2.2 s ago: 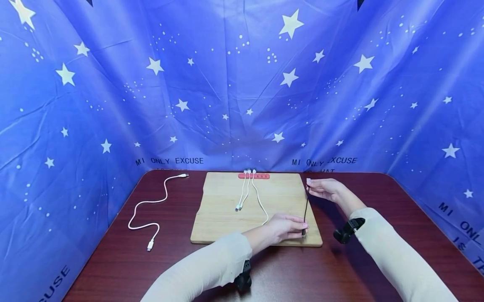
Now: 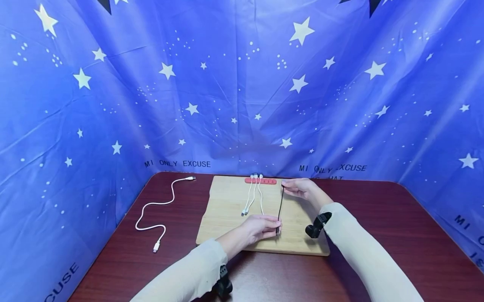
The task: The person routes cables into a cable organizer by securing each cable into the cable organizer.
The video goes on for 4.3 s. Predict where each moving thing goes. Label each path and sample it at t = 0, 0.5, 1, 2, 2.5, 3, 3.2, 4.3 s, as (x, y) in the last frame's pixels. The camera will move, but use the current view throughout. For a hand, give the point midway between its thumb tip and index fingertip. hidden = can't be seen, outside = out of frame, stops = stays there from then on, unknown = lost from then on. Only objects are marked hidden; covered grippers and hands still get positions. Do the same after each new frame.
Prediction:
short black cable: (281, 206) (275, 202) (275, 196) (267, 192) stops
left hand: (285, 224) (280, 219) (283, 211) (272, 205) stops
right hand: (285, 184) (278, 181) (278, 176) (274, 170) (269, 172) stops

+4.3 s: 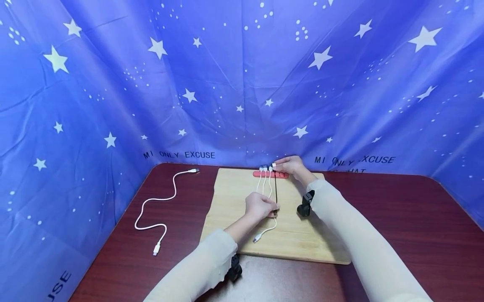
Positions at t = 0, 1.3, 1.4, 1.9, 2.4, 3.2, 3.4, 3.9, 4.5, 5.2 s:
short black cable: (276, 190) (279, 196) (279, 196) (279, 199) (281, 204) stops
left hand: (282, 207) (282, 212) (282, 212) (282, 217) (279, 219) (254, 206) (247, 204) (233, 200) (223, 196) (214, 195)
right hand: (278, 166) (284, 165) (284, 165) (286, 165) (287, 171) (284, 180) (284, 182) (282, 187) (275, 194) (262, 205)

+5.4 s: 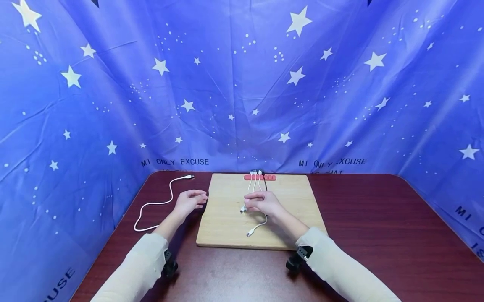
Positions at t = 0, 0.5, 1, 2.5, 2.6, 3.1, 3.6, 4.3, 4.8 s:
long wavy white cable: (146, 204) (146, 204) (146, 204) (146, 204) (146, 204) (146, 204) (146, 204) (173, 197) (173, 198)
left hand: (207, 195) (204, 195) (200, 190) (188, 180) (187, 179) (186, 172) (188, 172) (186, 177) (185, 177)
right hand: (248, 202) (240, 204) (234, 206) (212, 212) (210, 213) (207, 215) (204, 213) (197, 214) (194, 213)

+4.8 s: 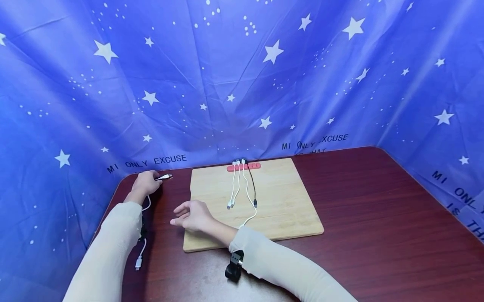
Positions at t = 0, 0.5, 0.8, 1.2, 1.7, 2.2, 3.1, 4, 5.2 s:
long wavy white cable: (144, 211) (149, 208) (146, 213) (130, 225) (117, 256) (149, 280) (166, 298) hidden (196, 279)
left hand: (161, 179) (163, 180) (164, 181) (165, 182) (173, 177) (182, 170) (177, 162) (180, 154) (205, 161)
right hand: (174, 219) (172, 216) (169, 215) (167, 217) (167, 215) (175, 206) (188, 200) (192, 200) (222, 211)

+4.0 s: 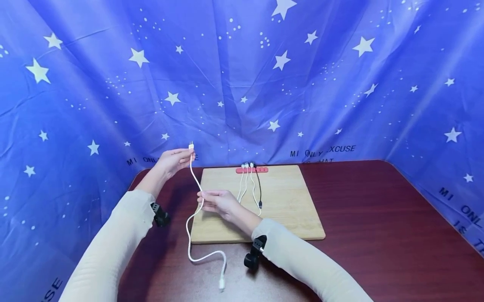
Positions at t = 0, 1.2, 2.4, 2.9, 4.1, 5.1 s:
long wavy white cable: (192, 216) (223, 225) (231, 227) (234, 227) (252, 219) (256, 217)
left hand: (195, 152) (217, 160) (229, 165) (234, 163) (248, 155) (251, 156)
right hand: (202, 196) (229, 208) (244, 211) (245, 212) (266, 201) (270, 195)

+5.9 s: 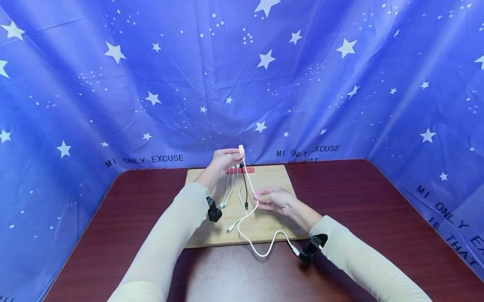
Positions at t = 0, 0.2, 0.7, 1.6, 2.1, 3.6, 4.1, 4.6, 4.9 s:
left hand: (246, 153) (250, 155) (250, 159) (250, 159) (248, 159) (250, 161) stops

